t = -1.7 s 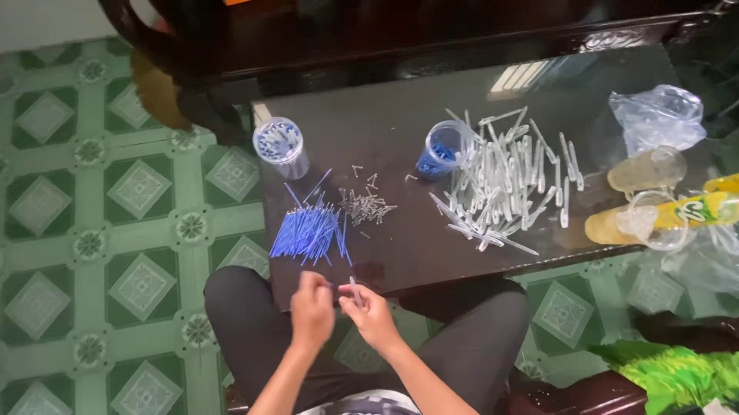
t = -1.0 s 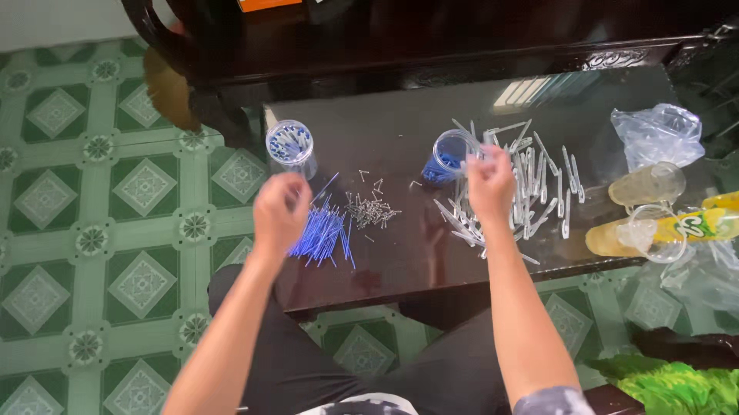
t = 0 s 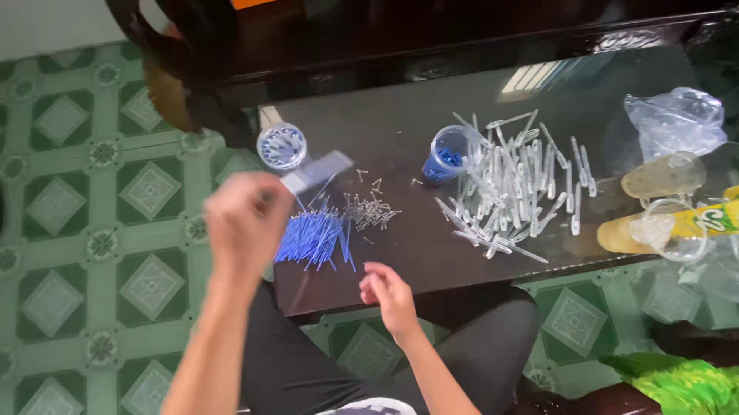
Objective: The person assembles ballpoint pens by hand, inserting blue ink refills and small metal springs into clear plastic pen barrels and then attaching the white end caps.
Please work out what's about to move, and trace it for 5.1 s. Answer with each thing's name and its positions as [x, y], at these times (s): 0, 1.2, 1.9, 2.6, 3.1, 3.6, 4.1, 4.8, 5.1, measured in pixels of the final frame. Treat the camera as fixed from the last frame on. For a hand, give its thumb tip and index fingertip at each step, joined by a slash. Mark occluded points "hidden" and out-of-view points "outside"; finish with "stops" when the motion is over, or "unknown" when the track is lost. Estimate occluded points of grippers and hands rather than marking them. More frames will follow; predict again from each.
clear plastic pen barrel: [314, 173] [396, 294] [398, 273] [421, 251] [393, 245] [382, 255] [359, 234] hidden hidden
blue ink refill: hidden hidden hidden [364, 279] [351, 273] [357, 270] [344, 253] hidden hidden
left hand: [280, 188]/[283, 190] [374, 312]/[377, 320] [358, 296]/[366, 299] [349, 293]/[354, 300] [338, 289]/[344, 294] [346, 283]/[353, 287] [312, 289]/[317, 283] [365, 287]/[366, 277] [352, 282]/[359, 276]
right hand: [373, 276]/[364, 269] [404, 274]/[388, 296] [412, 251]/[396, 271] [449, 233]/[430, 243] [375, 245]/[373, 252] [365, 254]/[362, 256] [345, 237]/[346, 250] [370, 287]/[369, 284] [473, 155]/[473, 149]

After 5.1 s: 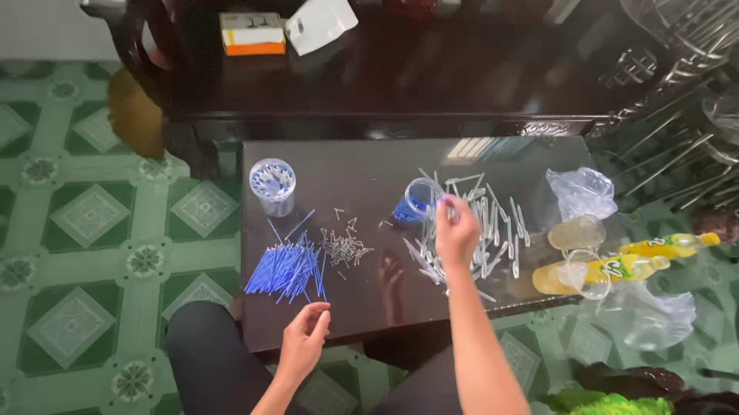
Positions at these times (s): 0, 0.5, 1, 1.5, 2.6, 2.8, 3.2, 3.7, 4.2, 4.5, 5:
clear plastic pen barrel: hidden hidden hidden hidden [345, 331] [354, 337] [368, 307] [369, 289] [380, 273] [366, 263] [366, 302]
blue ink refill: hidden hidden hidden hidden hidden hidden hidden hidden [343, 304] [325, 306] [270, 276]
left hand: [325, 315]/[331, 310] [270, 206]/[267, 200] [279, 182]/[282, 188] [276, 179]/[284, 181] [329, 357]/[329, 367] [341, 364]/[345, 376] [340, 338]/[345, 335] [342, 321]/[349, 323] [329, 320]/[335, 326] [313, 323]/[317, 329] [277, 275]/[270, 275]
right hand: [440, 204]/[440, 199] [462, 226]/[484, 220] [423, 328]/[417, 324] [385, 320]/[378, 318] [351, 311]/[340, 332] [357, 315]/[347, 336] [381, 283]/[363, 303] [376, 268]/[363, 284] [373, 275]/[363, 282] [348, 268]/[348, 274] [349, 301]/[350, 312]

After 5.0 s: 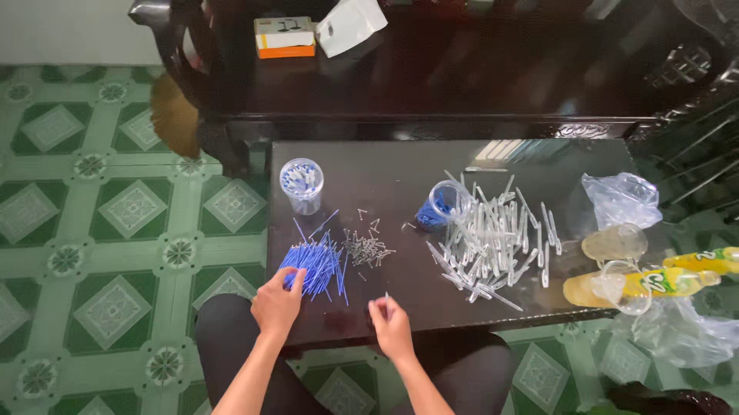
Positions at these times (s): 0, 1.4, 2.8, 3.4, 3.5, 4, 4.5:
clear plastic pen barrel: hidden hidden [290, 195] [383, 320] [383, 319] [393, 324] [403, 313]
left hand: [302, 273]/[295, 273] [430, 190]/[438, 176] [277, 203]/[271, 204] [358, 345]/[353, 355] [359, 341]/[351, 355] [367, 346]/[370, 362] [369, 348]/[379, 342]
right hand: [371, 303]/[372, 314] [437, 294]/[448, 275] [376, 333]/[370, 332] [388, 313]/[377, 320] [388, 314]/[377, 321] [398, 315]/[389, 325] [409, 305]/[398, 310]

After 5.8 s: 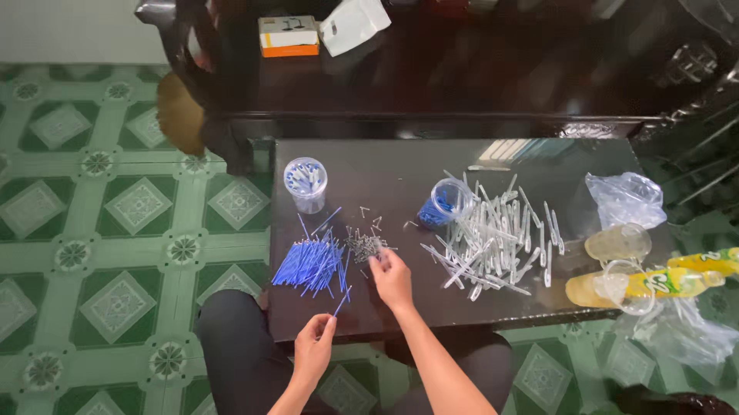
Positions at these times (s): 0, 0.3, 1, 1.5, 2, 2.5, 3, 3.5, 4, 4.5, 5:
clear plastic pen barrel: [382, 256] [369, 291] [381, 314] [485, 266] hidden hidden hidden hidden hidden hidden hidden
blue ink refill: [342, 302] [309, 284] [295, 276] hidden hidden hidden hidden hidden hidden hidden hidden
clear plastic pen barrel: hidden hidden hidden hidden hidden hidden [303, 166] [370, 299] [379, 319] [392, 304] [389, 302]
left hand: [332, 318]/[338, 325] [307, 291]/[310, 296] [290, 291]/[294, 291] [392, 256]/[393, 251] [445, 204]/[450, 186] [302, 183]/[309, 176] [290, 165]/[291, 164] [349, 323]/[347, 326] [355, 336]/[356, 356] [359, 337]/[370, 336] [361, 332]/[365, 336]
right hand: [372, 260]/[375, 253] [362, 302]/[357, 302] [386, 322]/[379, 320] [473, 265]/[481, 258] [424, 296]/[437, 284] [425, 297]/[437, 287] [424, 295]/[440, 285] [387, 284]/[374, 294] [393, 305]/[381, 315] [403, 289]/[392, 299] [400, 286]/[391, 297]

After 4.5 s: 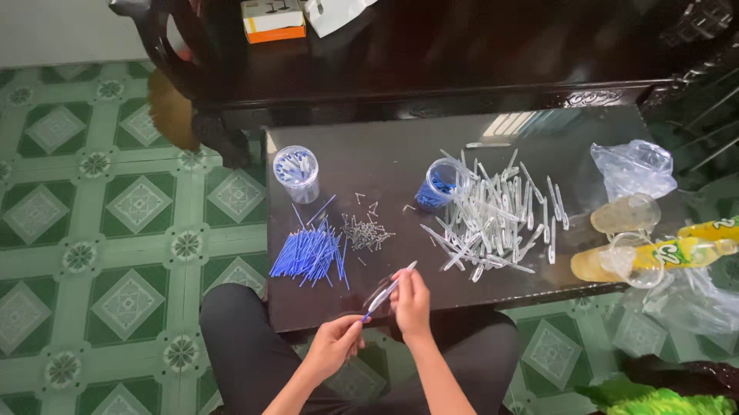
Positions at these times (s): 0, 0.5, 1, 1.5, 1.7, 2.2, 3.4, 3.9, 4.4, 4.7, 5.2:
clear plastic pen barrel: [391, 288] [388, 287] [400, 263] [380, 259] [376, 251] [379, 282] [384, 313] [398, 250] [385, 298] hidden hidden
blue ink refill: hidden hidden [364, 304] [349, 300] [328, 292] [352, 299] [287, 254] hidden hidden hidden hidden
left hand: [360, 323]/[371, 322] [361, 319]/[366, 322] [350, 319]/[356, 324] [337, 315]/[340, 323] [317, 308]/[323, 316] [344, 311]/[349, 316] [288, 257]/[289, 261] [290, 265]/[286, 260] [363, 321]/[362, 309] [353, 288]/[348, 268] [296, 178]/[296, 175]
right hand: [402, 273]/[391, 284] [399, 270]/[389, 282] [414, 248]/[400, 259] [367, 266]/[364, 274] [368, 255]/[370, 244] [362, 285]/[362, 290] [375, 313]/[379, 312] [381, 259]/[384, 254] [365, 310]/[365, 306] [450, 204]/[452, 210] [493, 215]/[500, 201]

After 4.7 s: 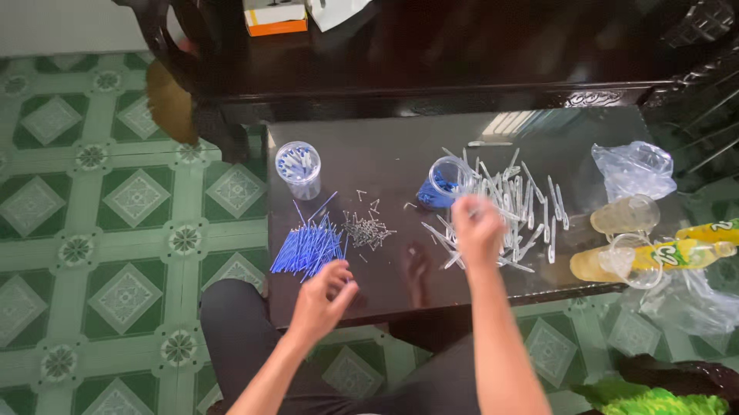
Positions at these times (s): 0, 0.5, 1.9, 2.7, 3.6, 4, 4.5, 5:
clear plastic pen barrel: hidden hidden [322, 174] [371, 242] [420, 232] [397, 233] [400, 226] [389, 227]
blue ink refill: hidden hidden hidden hidden [360, 255] [351, 252] [305, 245] [298, 249]
left hand: [354, 285]/[349, 265] [296, 174]/[297, 171] [306, 183]/[305, 182] [342, 258]/[348, 269] [350, 263]/[357, 266] [339, 261]/[342, 257] [311, 247]/[307, 245] [302, 255]/[303, 247]
right hand: [451, 203]/[454, 209] [494, 215]/[500, 200] [390, 284]/[387, 277] [376, 233]/[369, 240] [422, 219]/[411, 225] [379, 237]/[377, 240] [396, 230]/[396, 228] [391, 240]/[385, 233]

